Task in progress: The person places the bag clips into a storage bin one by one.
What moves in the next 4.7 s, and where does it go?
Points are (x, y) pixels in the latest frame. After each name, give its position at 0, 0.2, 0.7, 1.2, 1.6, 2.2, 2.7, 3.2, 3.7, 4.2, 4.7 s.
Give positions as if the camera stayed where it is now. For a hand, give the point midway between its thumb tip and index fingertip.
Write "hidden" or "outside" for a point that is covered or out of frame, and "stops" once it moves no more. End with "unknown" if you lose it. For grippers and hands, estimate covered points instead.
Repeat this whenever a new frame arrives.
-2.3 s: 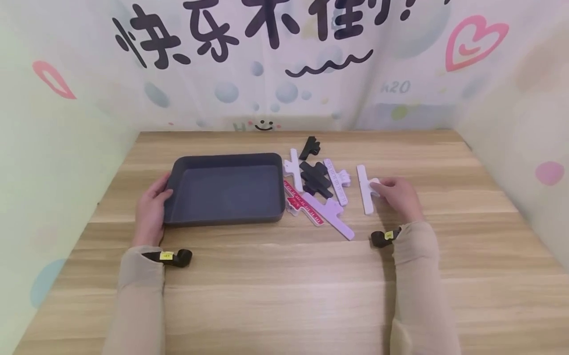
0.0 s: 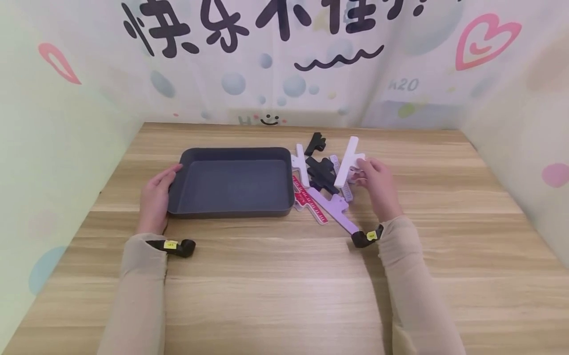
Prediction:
plain white bag clip: (349, 162) (335, 161) (309, 166) (283, 161) (260, 163) (245, 171) (243, 177) (241, 182) (241, 184) stops
right hand: (354, 163) (342, 163) (317, 165) (291, 160) (268, 162) (251, 172) (248, 174) (247, 178) (247, 182) (248, 186) (249, 188)

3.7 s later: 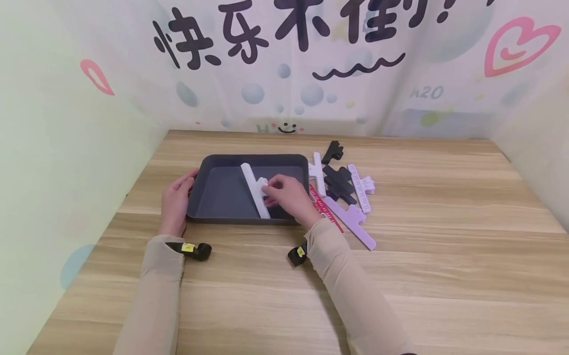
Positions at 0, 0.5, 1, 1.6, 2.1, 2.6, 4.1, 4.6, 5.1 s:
right hand: (263, 188) (264, 192) (265, 194) (265, 195) (265, 191) (265, 180) (332, 174) (367, 180) (376, 179)

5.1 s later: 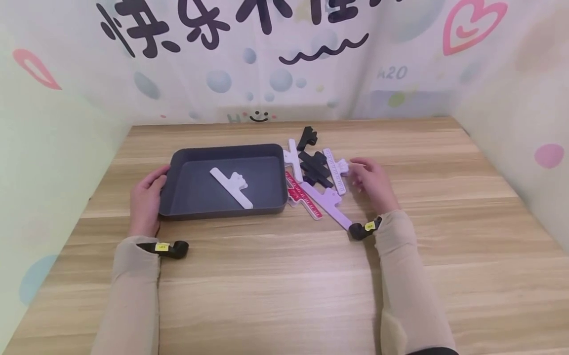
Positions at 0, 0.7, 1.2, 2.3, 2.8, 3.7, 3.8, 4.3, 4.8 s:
pale lavender bag clip with lettering: (336, 171) (336, 172) (339, 173) (340, 172) (342, 170) (345, 163) (341, 163) (327, 158) (316, 156)
right hand: (349, 163) (344, 163) (344, 165) (347, 164) (349, 163) (351, 156) (349, 155) (335, 150) (325, 149)

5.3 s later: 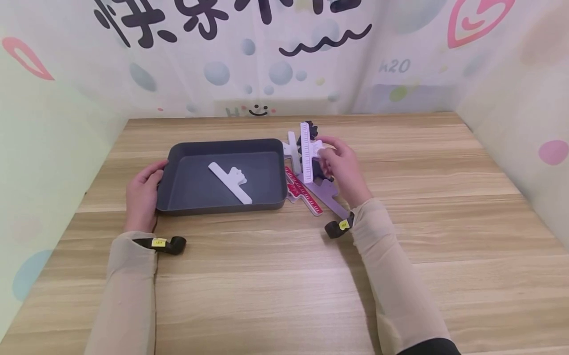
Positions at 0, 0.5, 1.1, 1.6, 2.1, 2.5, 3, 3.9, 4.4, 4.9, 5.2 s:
pale lavender bag clip with lettering: (309, 152) (295, 153) (264, 163) (261, 169) (261, 170) (261, 171) (260, 173) (256, 177) (254, 177) stops
right hand: (317, 145) (304, 146) (272, 157) (266, 161) (265, 163) (264, 166) (262, 167) (260, 171) (260, 172) (259, 177) (259, 178)

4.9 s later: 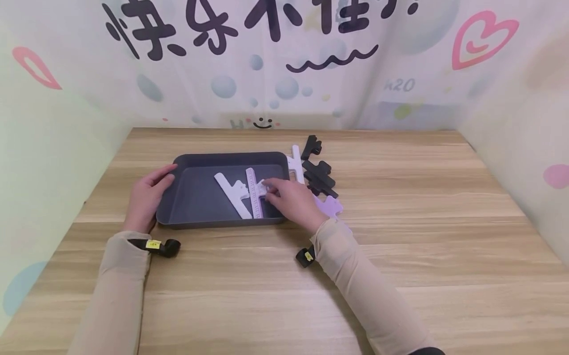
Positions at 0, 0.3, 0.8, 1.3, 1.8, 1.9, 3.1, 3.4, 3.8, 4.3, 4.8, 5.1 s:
plain purple bag clip: (326, 211) (326, 211) (326, 211) (326, 211) (326, 211) (326, 211) (328, 214) (330, 214) (334, 212) (335, 207) (337, 201) (337, 196)
right hand: (263, 189) (263, 191) (281, 173) (309, 166) (326, 181) (326, 187) (335, 210) (336, 209) (339, 207) (340, 203) (342, 197) (342, 193)

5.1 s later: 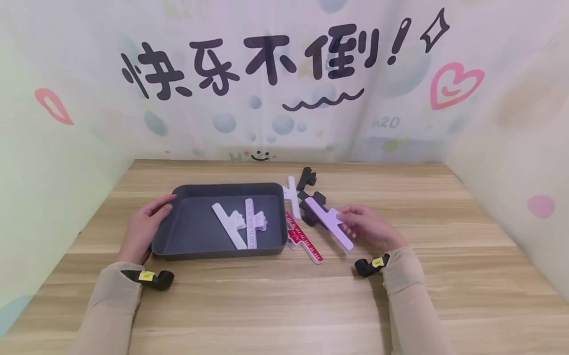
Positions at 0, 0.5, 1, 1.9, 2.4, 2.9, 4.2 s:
plain purple bag clip: (330, 222) (329, 216) (327, 211) (317, 201) (307, 201) (289, 201) (264, 212)
right hand: (336, 219) (335, 213) (335, 209) (325, 197) (314, 194) (297, 195) (272, 206)

